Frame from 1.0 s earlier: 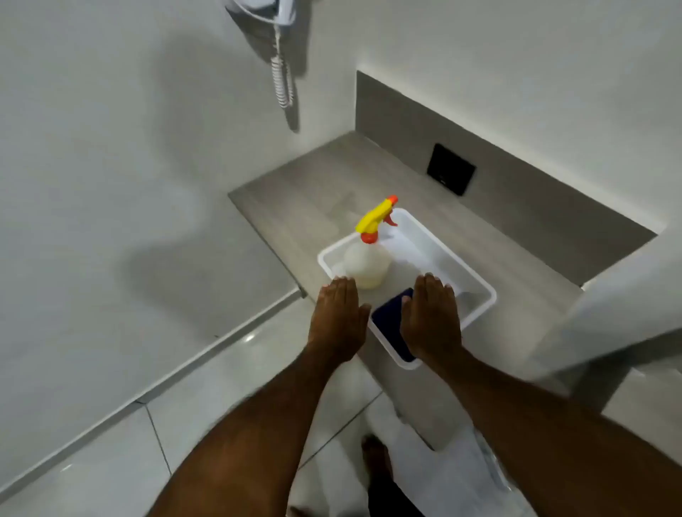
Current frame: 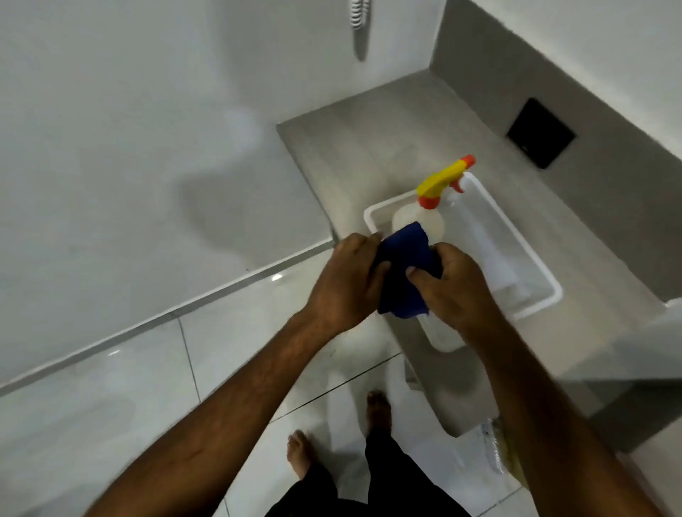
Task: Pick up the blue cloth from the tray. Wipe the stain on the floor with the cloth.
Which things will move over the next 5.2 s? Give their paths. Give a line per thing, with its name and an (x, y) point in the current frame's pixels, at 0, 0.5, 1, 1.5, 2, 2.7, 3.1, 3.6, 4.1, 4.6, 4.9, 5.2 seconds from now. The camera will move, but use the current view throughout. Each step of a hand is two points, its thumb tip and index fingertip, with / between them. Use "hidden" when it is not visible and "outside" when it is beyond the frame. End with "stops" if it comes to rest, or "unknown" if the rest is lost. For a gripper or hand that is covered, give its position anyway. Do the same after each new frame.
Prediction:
blue cloth: (407, 271) (323, 342) (335, 373) (328, 380) (330, 353) (337, 332) (335, 318) (303, 347) (303, 328) (332, 314) (306, 362) (306, 375)
left hand: (385, 261)/(384, 241) (269, 366)/(248, 346) (281, 385)/(267, 371) (279, 384)/(267, 371) (278, 374)/(266, 362) (288, 359)/(278, 346) (287, 359)/(278, 346) (287, 359)/(277, 348) (289, 360)/(278, 348) (288, 361)/(278, 347) (289, 360)/(279, 347) (272, 371)/(262, 360)
right hand: (406, 267)/(414, 255) (324, 342)/(330, 335) (333, 369)/(343, 355) (323, 394)/(313, 380) (322, 363)/(319, 347) (326, 330)/(337, 321) (324, 324)/(328, 311) (296, 360)/(290, 347) (303, 341)/(293, 330) (326, 324)/(321, 311) (298, 374)/(293, 357) (312, 383)/(298, 380)

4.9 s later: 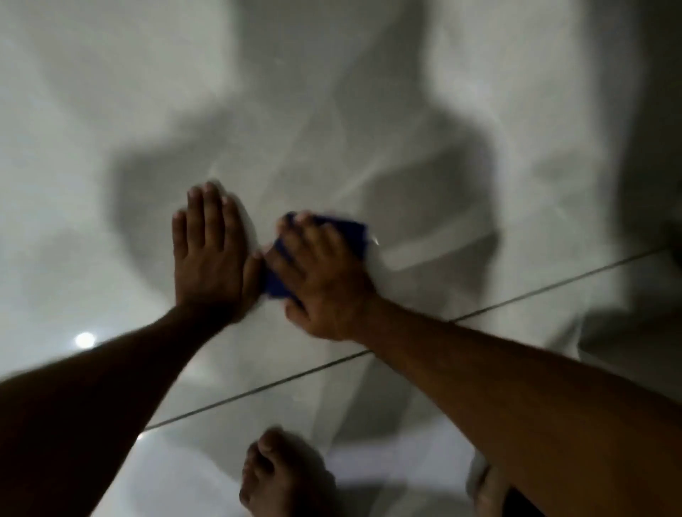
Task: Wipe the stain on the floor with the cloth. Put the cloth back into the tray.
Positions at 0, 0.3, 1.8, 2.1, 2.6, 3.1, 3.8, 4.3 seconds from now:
blue cloth: (314, 257) (310, 291) (366, 352) hidden hidden hidden hidden hidden
left hand: (262, 247)/(226, 198) (202, 277)/(165, 231) (344, 344)/(333, 335) unknown
right hand: (287, 293)/(277, 239) (327, 319)/(286, 305) (412, 353)/(395, 332) unknown

